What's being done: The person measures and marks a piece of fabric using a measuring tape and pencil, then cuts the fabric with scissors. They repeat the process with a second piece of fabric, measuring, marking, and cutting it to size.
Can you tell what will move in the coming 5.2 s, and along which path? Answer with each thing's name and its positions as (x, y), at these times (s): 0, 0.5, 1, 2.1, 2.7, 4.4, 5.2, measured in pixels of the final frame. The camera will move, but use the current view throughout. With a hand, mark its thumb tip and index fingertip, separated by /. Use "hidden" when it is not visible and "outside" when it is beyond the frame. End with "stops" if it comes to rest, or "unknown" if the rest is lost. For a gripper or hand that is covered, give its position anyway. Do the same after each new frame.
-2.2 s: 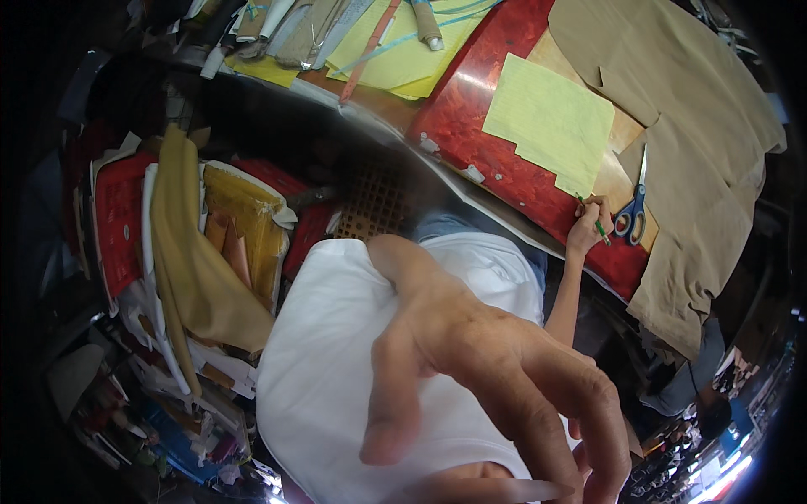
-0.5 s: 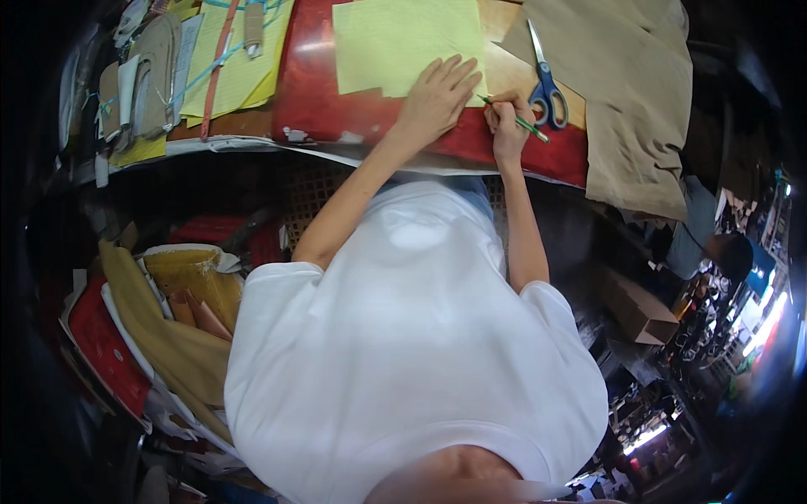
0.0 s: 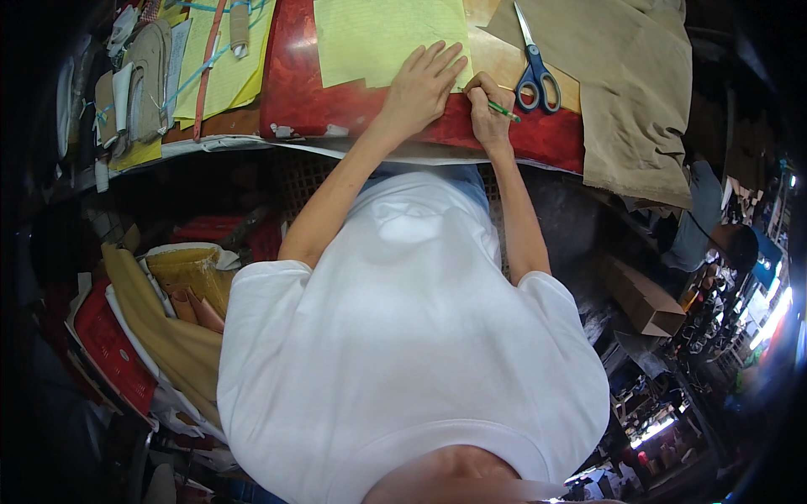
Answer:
green pencil: (497, 107) (521, 113) (542, 120) (446, 178) (457, 178) (444, 82) (438, 122)
blue-handled scissors: (533, 63) (533, 63) (532, 83) (419, 154) (421, 151) (462, 59) (462, 59)
yellow lined paper sheet with notched edge: (391, 38) (399, 41) (435, 45) (444, 54) (446, 60) (422, 38) (422, 38)
tan fabric roll tied with blue string: (240, 28) (240, 28) (240, 28) (240, 28) (240, 28) hidden (388, 60)
small yellow paper slip: hidden hidden hidden hidden (394, 101) (415, 82) (402, 112)
left hand: (451, 84)/(465, 60) (458, 116)/(461, 86) (369, 93)/(378, 75) (392, 101)/(381, 79) (392, 107)/(381, 82) (205, 8)/outside (391, 80)/(391, 67)
right hand: (475, 87)/(470, 92) (508, 78)/(500, 79) (524, 104)/(541, 108) (404, 179)/(433, 169) (406, 177)/(441, 167) (412, 67)/(430, 70) (413, 96)/(429, 104)

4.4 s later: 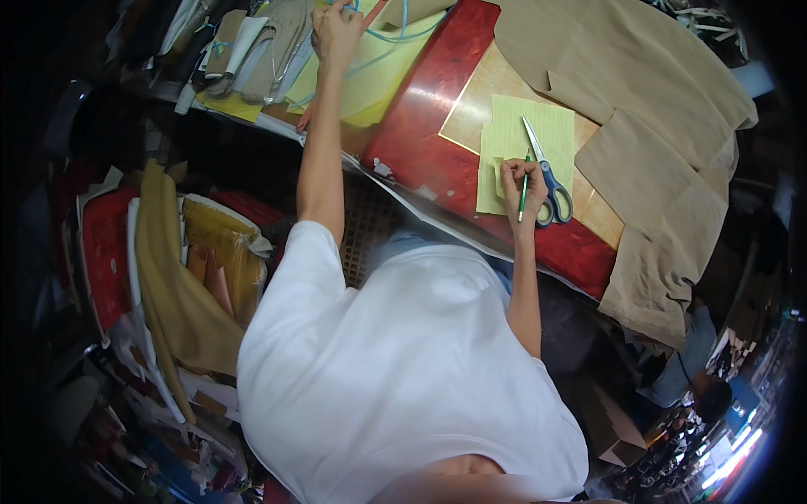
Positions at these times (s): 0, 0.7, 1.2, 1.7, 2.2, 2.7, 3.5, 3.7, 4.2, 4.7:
green pencil: (523, 189) (510, 222) (505, 222) (517, 215) (506, 220) (505, 224) (502, 223) (508, 236) (554, 206) (552, 212)
tan fabric roll tied with blue string: hidden (489, 156) (487, 157) (475, 171) (472, 167) (476, 174) (482, 179) (481, 186) (331, 58) (188, 39)
small yellow paper slip: (501, 179) (485, 202) (485, 203) (486, 202) (488, 200) (490, 199) (490, 190) (493, 195) hidden hidden
left hand: (361, 17)/(357, 2) (486, 171)/(491, 160) (488, 167)/(493, 160) (492, 195)/(484, 192) (492, 193)/(484, 190) (479, 211)/(485, 202) (481, 181)/(476, 173) (470, 198)/(495, 174) (330, 83)/(312, 69) (196, 41)/(182, 29)
right hand: (503, 165)/(516, 175) (500, 193)/(508, 205) (491, 193)/(502, 201) (499, 195)/(511, 200) (495, 195)/(504, 202) (497, 200)/(504, 199) (488, 207)/(503, 207) (490, 215)/(506, 211) (539, 178)/(559, 183) (541, 190)/(555, 190)

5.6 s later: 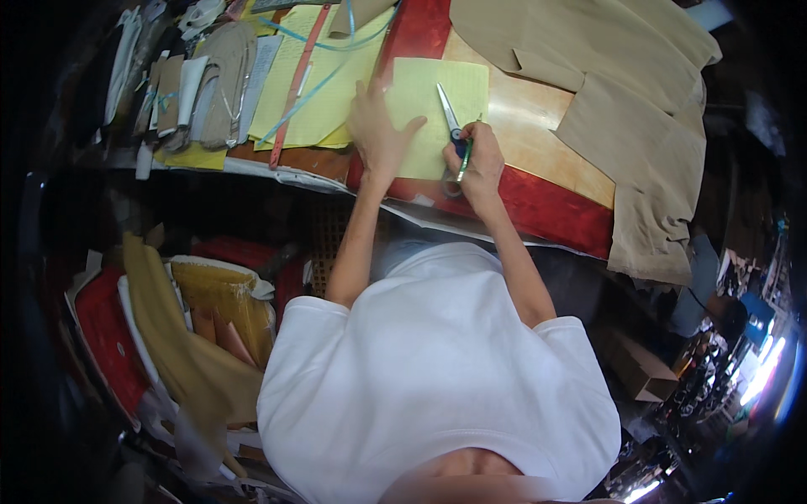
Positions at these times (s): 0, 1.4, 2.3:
green pencil: (467, 154) (585, 206) (670, 264)
blue-handled scissors: (455, 135) (349, 105) (312, 105)
yellow lined paper sheet with notched edge: (435, 120) (373, 102) (323, 96)
left hand: (425, 118)/(376, 80) (348, 108)/(311, 60) (483, 140)/(482, 117)
right hand: (450, 148)/(463, 134) (587, 190)/(593, 184) (683, 230)/(675, 217)

